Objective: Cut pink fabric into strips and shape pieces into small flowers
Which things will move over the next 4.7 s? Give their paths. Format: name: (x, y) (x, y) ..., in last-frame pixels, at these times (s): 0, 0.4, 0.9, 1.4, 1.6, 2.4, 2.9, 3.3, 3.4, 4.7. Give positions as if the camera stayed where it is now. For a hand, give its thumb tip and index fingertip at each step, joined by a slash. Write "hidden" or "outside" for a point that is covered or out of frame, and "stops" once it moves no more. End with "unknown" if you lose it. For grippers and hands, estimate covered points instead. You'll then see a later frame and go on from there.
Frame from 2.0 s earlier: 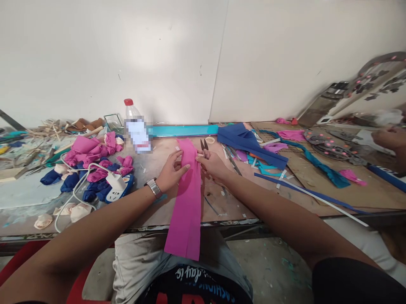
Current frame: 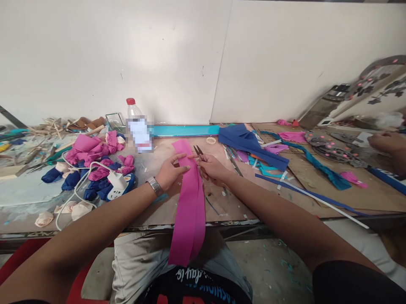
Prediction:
pink fabric strip: (191, 193) (190, 186) (193, 186) (201, 186) (200, 186) (206, 178) (201, 172) (202, 180) (201, 182) (204, 180)
pink-handled thread snips: (200, 155) (203, 153) (211, 147) (209, 149) (208, 150) (212, 148) (221, 142) (214, 144) (212, 145) (216, 133)
left hand: (191, 167)/(188, 155) (189, 167)/(185, 147) (189, 162)/(186, 162) (195, 165)/(186, 170) (194, 162)/(189, 168) (184, 157)/(182, 165) (176, 151)/(175, 158) (187, 162)/(179, 152) (190, 164)/(182, 154) (184, 166)/(182, 153)
right hand: (195, 163)/(189, 158) (194, 161)/(192, 159) (197, 156)/(198, 148) (193, 161)/(195, 152) (192, 164)/(197, 154) (198, 158)/(198, 146) (206, 150)/(205, 143) unknown

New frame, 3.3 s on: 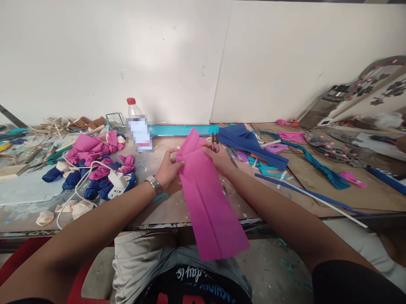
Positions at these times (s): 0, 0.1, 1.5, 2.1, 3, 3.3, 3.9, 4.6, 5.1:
pink fabric strip: (202, 179) (201, 182) (204, 179) (206, 165) (210, 163) (211, 162) (211, 162) (212, 162) (211, 159)
pink-handled thread snips: (214, 144) (212, 144) (216, 132) (202, 117) (209, 121) (212, 112) (219, 117) (228, 130) (231, 126)
left hand: (188, 161)/(179, 152) (190, 164)/(182, 154) (184, 166)/(183, 153) (180, 153)/(173, 145) (186, 154)/(181, 145) (183, 152)/(185, 153) (178, 148)/(170, 142) (182, 150)/(184, 145) (175, 145)/(175, 147)

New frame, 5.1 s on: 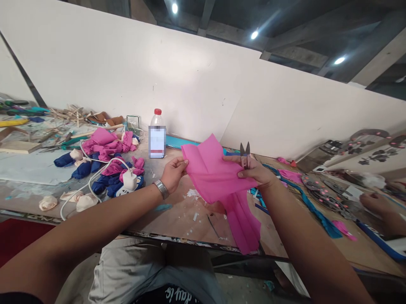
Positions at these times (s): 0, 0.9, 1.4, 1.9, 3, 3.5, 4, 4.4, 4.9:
pink fabric strip: (221, 181) (228, 180) (224, 181) (223, 178) (224, 178) (224, 179) (223, 175) (219, 171) (218, 175)
pink-handled thread snips: (245, 156) (250, 154) (240, 152) (239, 142) (243, 141) (241, 142) (245, 138) (248, 139) (244, 148)
left hand: (191, 160)/(189, 162) (184, 154)/(184, 158) (193, 161)/(195, 162) (190, 158)/(186, 167) (194, 162)/(190, 166) (194, 162)/(190, 164) (193, 162)/(189, 158) (193, 158)/(186, 145) (195, 155)/(195, 146)
right hand: (236, 176)/(223, 158) (239, 171)/(229, 156) (230, 170)/(220, 152) (227, 158)/(220, 139) (230, 157)/(224, 139) (228, 158)/(222, 139) (229, 156)/(224, 136) (231, 156)/(227, 135) (231, 162)/(226, 145)

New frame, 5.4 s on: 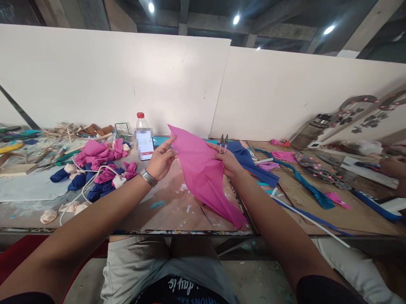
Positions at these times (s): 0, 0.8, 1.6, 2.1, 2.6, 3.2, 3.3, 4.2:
pink-handled thread snips: (223, 145) (218, 151) (222, 149) (224, 148) (229, 146) (210, 148) stops
left hand: (178, 152)/(177, 135) (179, 145)/(179, 132) (177, 144)/(176, 126) (183, 144)/(180, 131) (191, 157)/(194, 144) (186, 153)/(185, 145) (186, 153)/(185, 146) (189, 166)/(187, 161)
right hand: (212, 158)/(206, 144) (209, 164)/(202, 151) (211, 162)/(205, 148) (213, 160)/(208, 144) (216, 156)/(214, 142) (204, 160)/(202, 152) (205, 162)/(202, 153) (207, 159)/(205, 151)

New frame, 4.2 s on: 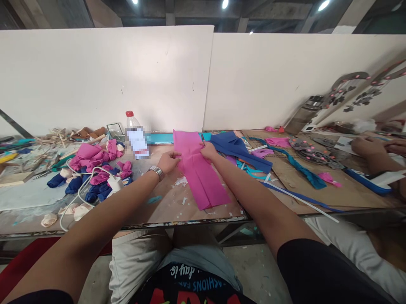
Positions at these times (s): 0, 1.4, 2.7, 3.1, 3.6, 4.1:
pink fabric strip: (195, 167) (192, 167) (195, 175) (195, 174) (187, 170) (182, 175)
pink-handled thread snips: (204, 141) (203, 140) (205, 154) (206, 153) (203, 155) (194, 175)
left hand: (183, 160)/(182, 155) (177, 167)/(179, 160) (186, 181)/(189, 170) (191, 182)/(192, 176) (184, 173)/(176, 160) (185, 171)/(187, 171)
right hand: (202, 152)/(199, 144) (202, 149)/(200, 141) (203, 163)/(203, 156) (203, 159)/(203, 155) (203, 148)/(198, 155) (194, 168)/(191, 177)

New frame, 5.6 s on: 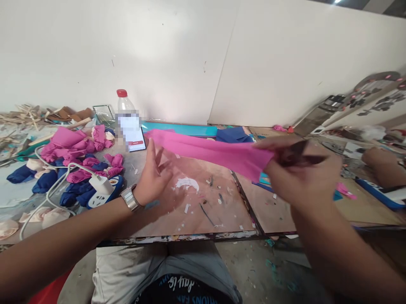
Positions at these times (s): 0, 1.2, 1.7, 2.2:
pink fabric strip: (209, 150) (188, 165) (186, 168) (184, 171)
pink-handled thread snips: (297, 156) (190, 93) (201, 134) (208, 227)
left hand: (178, 169)/(159, 137) (180, 167)/(185, 172) unknown
right hand: (260, 154)/(254, 146) (190, 102)/(191, 98) (199, 126)/(195, 136) (210, 210)/(199, 217)

